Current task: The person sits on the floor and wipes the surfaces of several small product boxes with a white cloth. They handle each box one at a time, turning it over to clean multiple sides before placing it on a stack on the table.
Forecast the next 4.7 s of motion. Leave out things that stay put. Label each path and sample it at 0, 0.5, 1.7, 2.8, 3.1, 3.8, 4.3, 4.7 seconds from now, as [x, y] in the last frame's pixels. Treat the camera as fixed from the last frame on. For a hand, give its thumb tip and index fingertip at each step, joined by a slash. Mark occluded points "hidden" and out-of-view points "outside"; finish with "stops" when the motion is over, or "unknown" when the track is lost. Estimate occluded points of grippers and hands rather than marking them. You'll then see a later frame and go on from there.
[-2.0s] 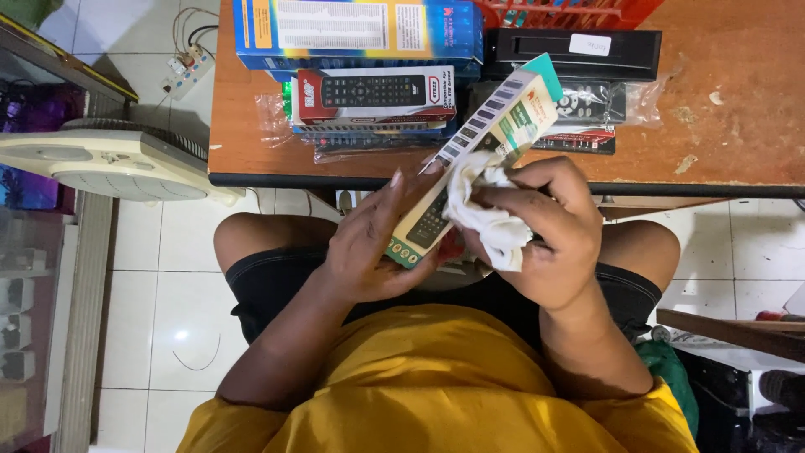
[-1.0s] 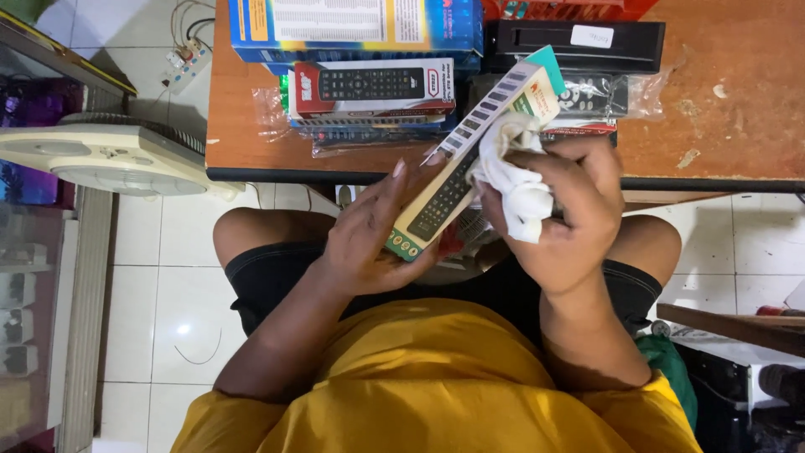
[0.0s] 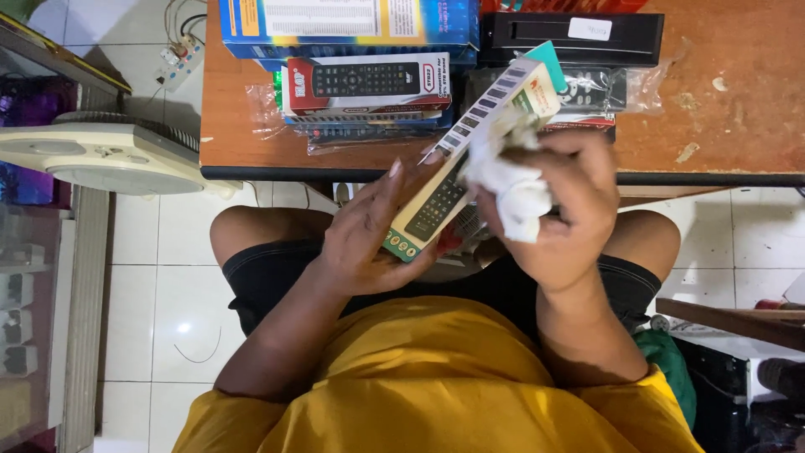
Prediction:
white cloth: [511, 176] [527, 160] [529, 165] [554, 151] [574, 141] [574, 120] [544, 136] [540, 147]
left hand: [443, 242]/[399, 169] [443, 240]/[399, 169] [459, 241]/[427, 182] [429, 218]/[391, 165] [425, 231]/[307, 136] [455, 230]/[445, 171] [444, 225]/[440, 173] [448, 225]/[443, 170]
right hand: [480, 179]/[526, 147] [485, 176]/[530, 140] [488, 165]/[529, 136] [513, 149]/[559, 128] [522, 157]/[610, 103] [534, 132]/[594, 102] [505, 147]/[559, 115] [504, 151]/[556, 118]

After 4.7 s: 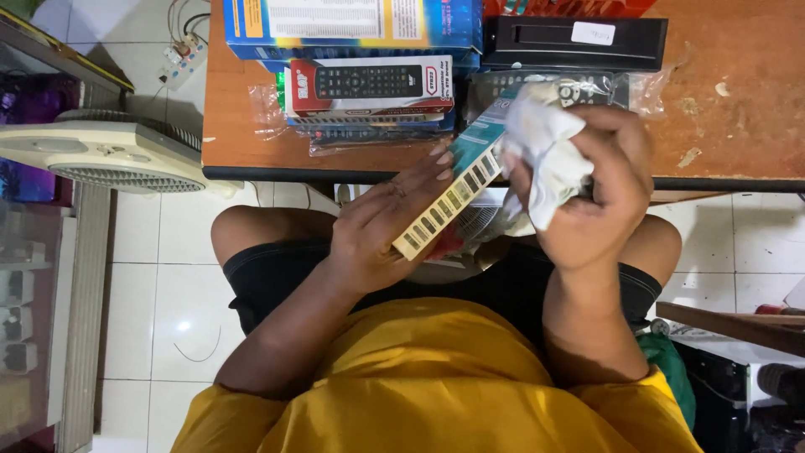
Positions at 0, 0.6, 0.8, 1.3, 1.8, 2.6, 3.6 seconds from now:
teal and white remote control box: [473, 164] [472, 165] [472, 168] [478, 165] [487, 113] [513, 28] [497, 14]
white cloth: [543, 154] [537, 161] [517, 183] [504, 183] [488, 175] [505, 103] [503, 74]
left hand: [450, 230]/[445, 176] [455, 233]/[443, 177] [450, 232]/[443, 180] [452, 226]/[446, 178] [464, 171]/[463, 109] [478, 96]/[478, 20] [461, 97]/[461, 15]
right hand: [507, 157]/[559, 125] [494, 170]/[547, 133] [479, 178]/[520, 150] [464, 184]/[509, 154] [460, 173]/[502, 137] [476, 95]/[516, 70] [473, 71]/[513, 43]

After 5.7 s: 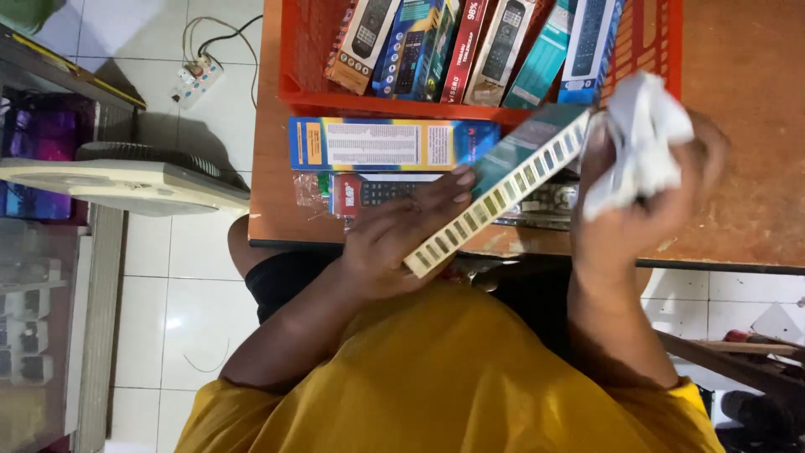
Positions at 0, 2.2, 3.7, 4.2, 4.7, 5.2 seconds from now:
teal and white remote control box: [496, 189] [540, 192] [520, 189] [516, 172] [513, 188] [512, 183]
white cloth: [635, 145] [481, 282] [548, 192] [490, 238] [586, 153] [515, 224]
left hand: [467, 245]/[466, 194] [489, 269]/[473, 194] [489, 256]/[471, 171] [489, 247]/[480, 174] [487, 249]/[486, 183] [487, 247]/[480, 180]
right hand: [609, 129]/[653, 123] [509, 296]/[530, 256] [529, 216]/[553, 203] [498, 237]/[518, 219] [571, 172]/[601, 150] [525, 213]/[554, 185]

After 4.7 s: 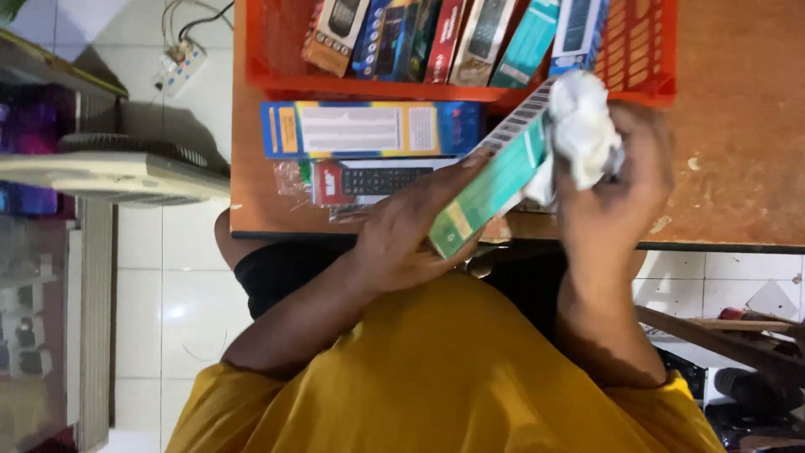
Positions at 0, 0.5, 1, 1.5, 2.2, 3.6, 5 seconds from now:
teal and white remote control box: [503, 171] [502, 167] [507, 175] [512, 161] [504, 181] [503, 187] [497, 190]
white cloth: [579, 132] [505, 209] [566, 161] [482, 236] [565, 164] [541, 172] [560, 140]
left hand: [477, 236]/[474, 167] [478, 234]/[468, 164] [477, 237]/[472, 169] [470, 254]/[465, 177] [475, 250]/[473, 181] [479, 250]/[460, 233] [475, 255]/[466, 241]
right hand: [563, 153]/[594, 128] [515, 198]/[546, 168] [551, 173]/[578, 151] [515, 241]/[522, 203] [548, 182]/[568, 167] [515, 222]/[528, 172] [544, 163]/[555, 159]

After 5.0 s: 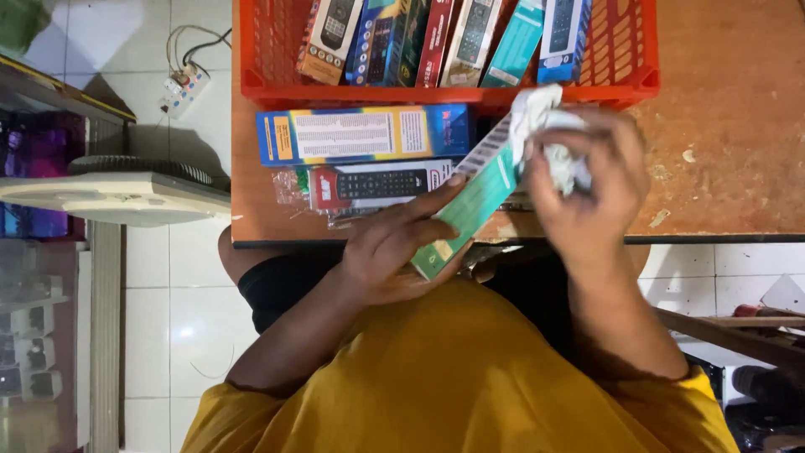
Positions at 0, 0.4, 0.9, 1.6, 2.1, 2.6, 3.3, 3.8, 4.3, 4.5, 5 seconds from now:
teal and white remote control box: [485, 189] [476, 198] [475, 191] [491, 195] [488, 189] [490, 184] [497, 182] [493, 177] [497, 180] [492, 173] [505, 179]
white cloth: [547, 138] [501, 191] [522, 172] [523, 208] [489, 234] [484, 252] [525, 212] [486, 245] [479, 260] [510, 229] [508, 229]
left hand: [469, 254]/[458, 240] [467, 257]/[452, 241] [465, 249]/[454, 236] [473, 251]/[466, 245] [467, 257]/[459, 232] [473, 263]/[447, 192] [481, 255]/[468, 190] [476, 245]/[465, 184] [478, 246]/[468, 185] [483, 243]/[470, 180] [476, 258]/[474, 195]
right hand: [533, 162]/[544, 157] [499, 190]/[508, 183] [504, 178]/[507, 162] [504, 211]/[505, 196] [480, 225]/[483, 216] [478, 246]/[487, 221] [500, 211]/[508, 194] [476, 234]/[479, 214] [471, 242]/[476, 223] [490, 216]/[487, 200] [488, 222]/[496, 204]

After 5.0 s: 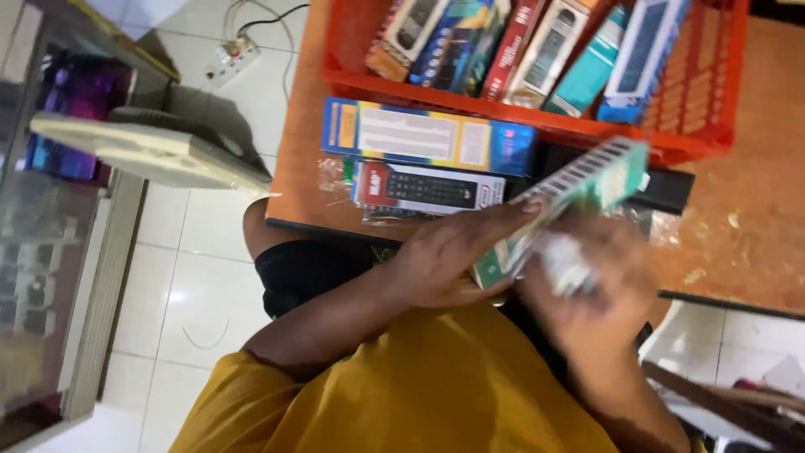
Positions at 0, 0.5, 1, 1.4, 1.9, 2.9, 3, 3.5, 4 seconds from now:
teal and white remote control box: [562, 208] [544, 215] [539, 211] [533, 213] [519, 221] [599, 246] [596, 242] [603, 218] [600, 219]
white cloth: [558, 258] [537, 250] [620, 184] [557, 229] [752, 255] [632, 314] [634, 306] [631, 276] [636, 284]
left hand: [515, 280]/[529, 218] [505, 277]/[501, 240] [502, 273]/[511, 230] [501, 267]/[515, 227] [464, 283]/[434, 222] [518, 283]/[520, 246] [519, 276]/[524, 249] [537, 249]/[547, 243] [547, 248]/[556, 237]
right hand: [537, 248]/[551, 230] [531, 243]/[562, 222] [597, 191]/[606, 173] [551, 218]/[570, 209] [744, 248]/[781, 235] [663, 266]/[656, 264] [660, 256]/[653, 258] [665, 222]/[679, 278] [674, 244]/[673, 255]

